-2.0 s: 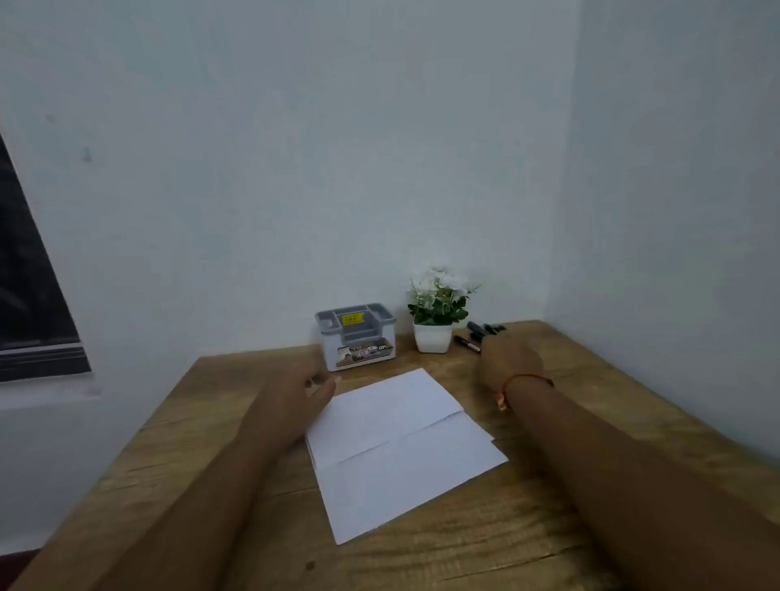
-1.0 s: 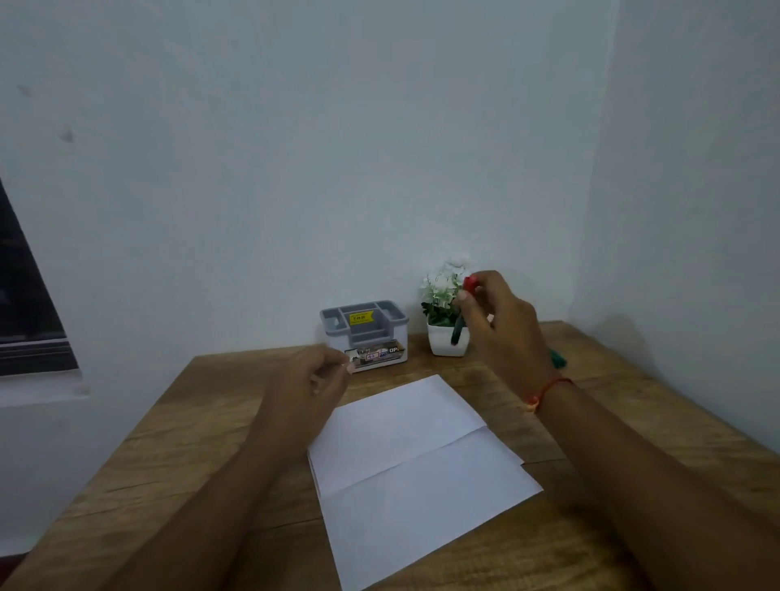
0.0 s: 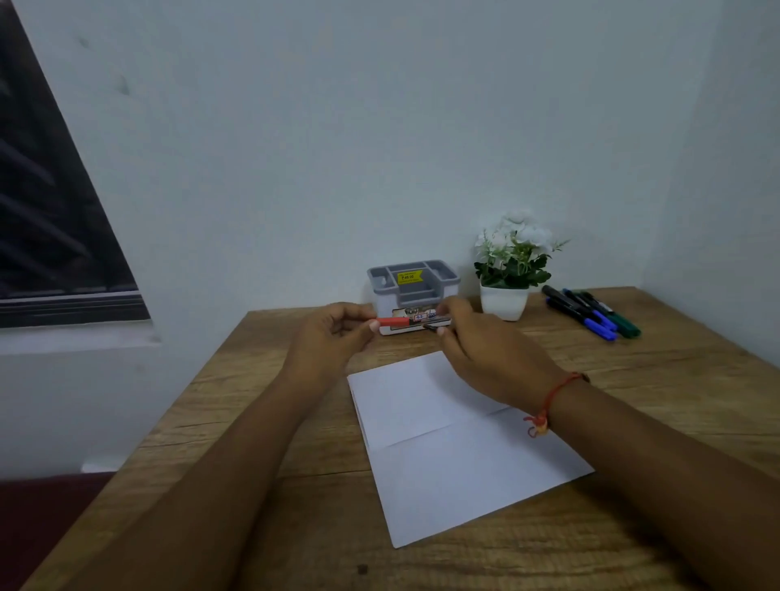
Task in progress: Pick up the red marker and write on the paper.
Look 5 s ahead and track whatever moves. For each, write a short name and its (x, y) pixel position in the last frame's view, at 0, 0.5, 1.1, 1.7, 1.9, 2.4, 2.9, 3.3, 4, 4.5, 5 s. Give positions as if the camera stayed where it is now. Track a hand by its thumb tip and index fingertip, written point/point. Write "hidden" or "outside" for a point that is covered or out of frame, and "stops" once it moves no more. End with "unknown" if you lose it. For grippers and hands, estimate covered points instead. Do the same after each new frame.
red marker: (439, 320) (415, 356) (463, 378) (475, 375) (472, 370) (409, 364) (410, 367) (408, 367) (406, 363) (403, 361) (401, 357)
red marker cap: (392, 322) (368, 353) (369, 352) (367, 353) stops
white paper sheets: (458, 439) (458, 439) (462, 439) (475, 437) (476, 441) (478, 450) stops
left hand: (377, 326)/(376, 317) (357, 359)/(354, 349) (364, 381)/(366, 369) (357, 405)/(369, 384) (358, 405)/(371, 387) (364, 395)/(371, 386) stops
right hand: (438, 323)/(437, 315) (440, 344)/(417, 339) (422, 390)/(430, 375) (446, 408)/(435, 379) (433, 378)/(431, 367) (372, 382)/(368, 394) (376, 390)/(372, 393) (372, 393)/(378, 399) (376, 392)/(365, 391) (368, 391)/(378, 397) (362, 389)/(385, 401)

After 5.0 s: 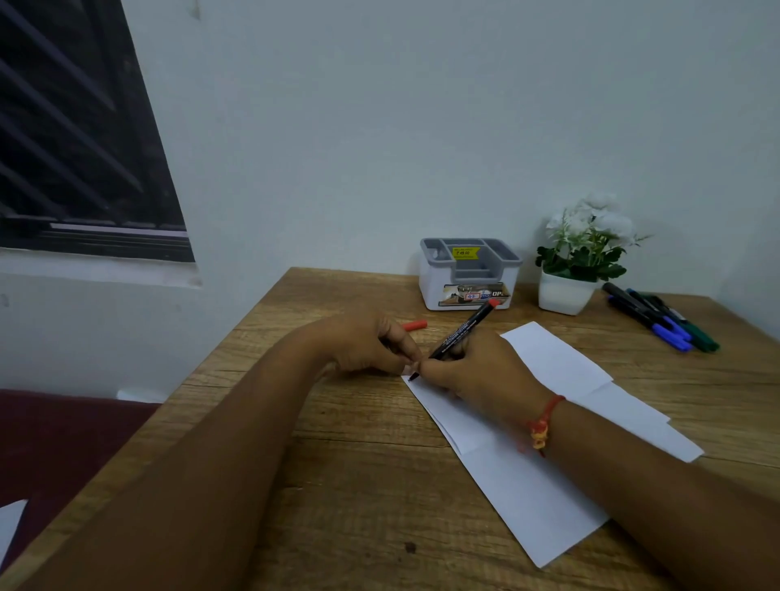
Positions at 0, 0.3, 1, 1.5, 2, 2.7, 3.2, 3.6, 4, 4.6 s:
red marker: (456, 338) (460, 336) (459, 337) (460, 336) (474, 331) (464, 343) (464, 339) (468, 338) stops
right hand: (411, 364)/(431, 380) (416, 360)/(431, 372) (414, 360)/(432, 375) (420, 361)/(433, 371) (436, 351)/(434, 362) (429, 366)/(423, 368) (430, 363)/(428, 368) (434, 356)/(432, 364) (426, 359)/(432, 369) (439, 356)/(436, 361)

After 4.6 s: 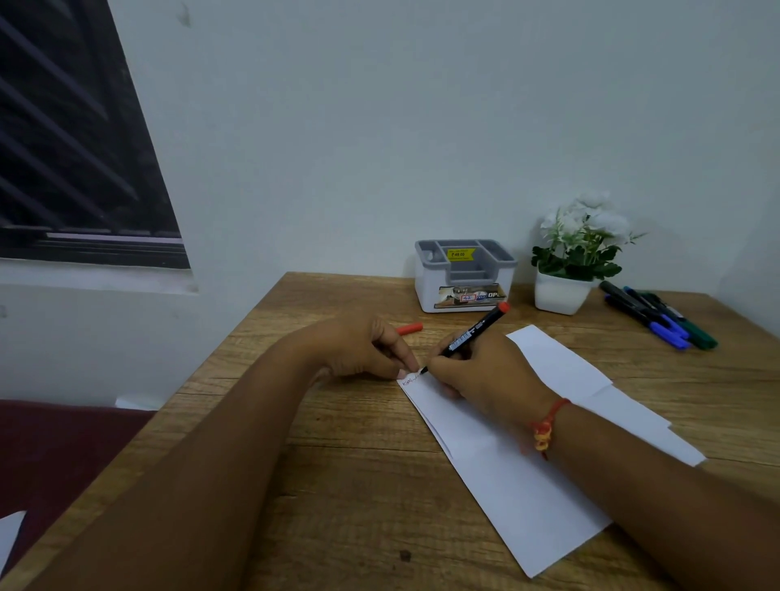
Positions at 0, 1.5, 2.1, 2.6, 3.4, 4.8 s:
red marker: (466, 338) (470, 341) (474, 339) (493, 324) (498, 310) (491, 303)
red marker cap: (409, 329) (409, 329) (410, 329) (411, 328) (412, 310) (446, 308)
left hand: (406, 377)/(417, 367) (405, 376)/(416, 366) (405, 374)/(419, 366) (406, 370)/(416, 363) (403, 308)/(415, 303) (441, 315)/(446, 299)
right hand: (435, 359)/(431, 364) (435, 362)/(438, 370) (438, 358)/(437, 366) (455, 340)/(448, 340) (494, 296)/(473, 299) (488, 290)/(474, 304)

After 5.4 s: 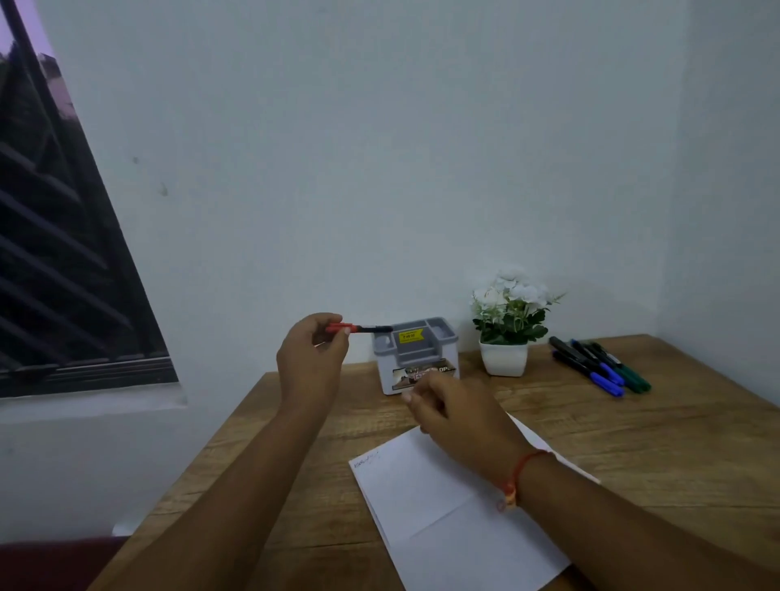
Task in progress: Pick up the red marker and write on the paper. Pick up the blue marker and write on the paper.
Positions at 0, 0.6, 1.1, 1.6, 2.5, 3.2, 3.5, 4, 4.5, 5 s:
red marker: (360, 329) (380, 341) stops
red marker cap: (341, 328) (378, 337) stops
blue marker: (589, 373) (589, 373) (589, 373) (563, 360) (482, 338) (427, 393) (425, 397) (432, 407) (428, 384) (425, 414)
blue marker cap: (606, 384) (606, 384) (606, 384) (563, 367) (469, 329) (411, 391) (371, 411) (377, 419) stops
left hand: (343, 330)/(340, 316) (383, 344)/(361, 320) (385, 402)/(376, 378) (388, 409)/(388, 393) (394, 384)/(395, 377) (396, 391)/(399, 383) (371, 414)/(368, 407) (373, 414)/(367, 408) (375, 473)/(385, 446) (375, 473)/(385, 446)
right hand: (406, 391)/(411, 401) (399, 400)/(405, 390) (494, 358)/(507, 355) (587, 370)/(584, 368) (468, 338)/(462, 330) (401, 394)/(412, 391) (433, 393)/(430, 387) (423, 408)/(400, 414) (395, 402)/(392, 418) (395, 445)/(393, 446)

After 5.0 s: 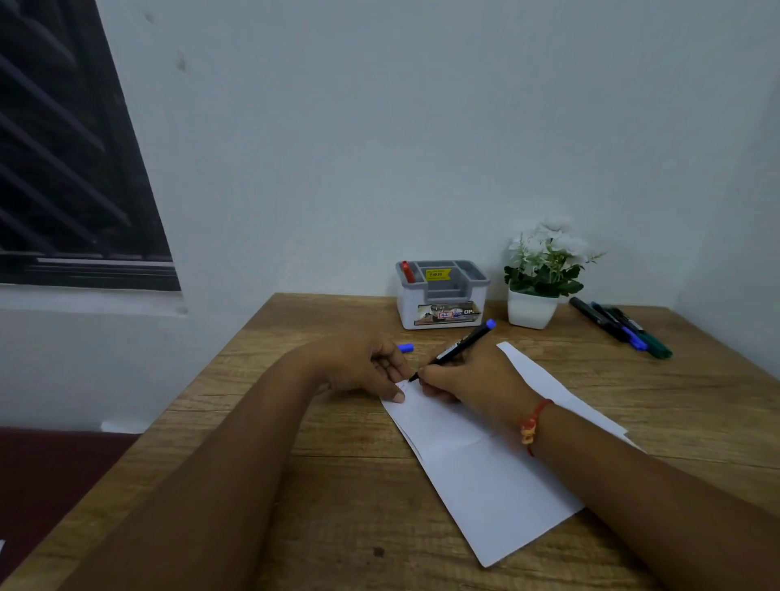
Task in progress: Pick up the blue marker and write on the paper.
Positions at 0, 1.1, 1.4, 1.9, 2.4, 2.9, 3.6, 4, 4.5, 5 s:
blue marker: (455, 350) (453, 347) (454, 345) (457, 344) (462, 349) (461, 349) (465, 350) (466, 346) (467, 346) (469, 339)

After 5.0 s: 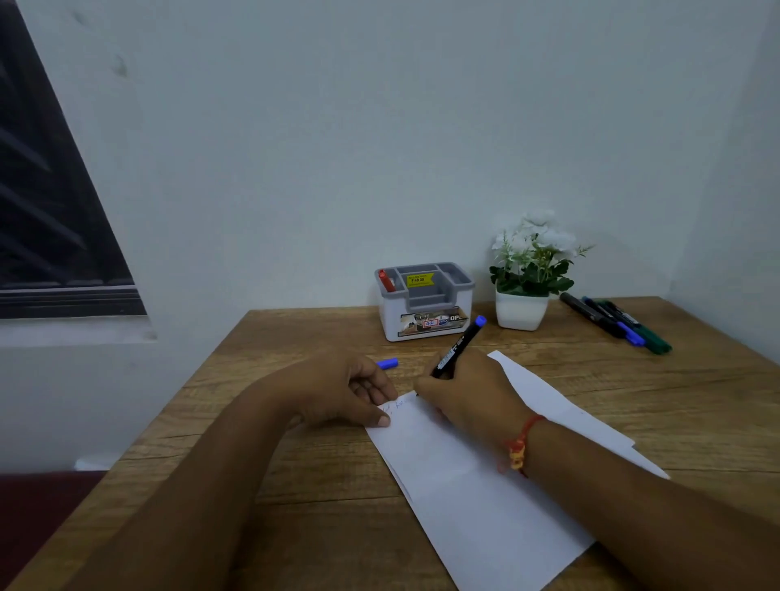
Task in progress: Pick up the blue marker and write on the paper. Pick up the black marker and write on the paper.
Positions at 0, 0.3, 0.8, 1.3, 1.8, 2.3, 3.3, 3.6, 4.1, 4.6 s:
blue marker: (456, 351) (468, 348) (467, 343) (464, 326) (456, 330) (450, 327) (459, 254) (473, 275) stops
blue marker cap: (388, 364) (388, 364) (386, 364) (393, 339) (404, 338) (407, 333) (450, 243) (477, 268) stops
left hand: (389, 419)/(398, 396) (388, 421)/(395, 397) (383, 366)/(383, 352) (389, 346)/(396, 329) (401, 349)/(407, 332) (401, 345)/(403, 327) (445, 248)/(438, 223) (451, 260)/(442, 231) (412, 342)/(414, 322) (399, 356)/(400, 344)
right hand: (420, 380)/(423, 387) (433, 368)/(430, 371) (444, 340)/(440, 347) (463, 314)/(439, 321) (455, 315)/(439, 323) (445, 318)/(433, 328) (438, 358)/(448, 369) (440, 354)/(448, 361) (529, 305)/(541, 311) (564, 332)/(584, 318)

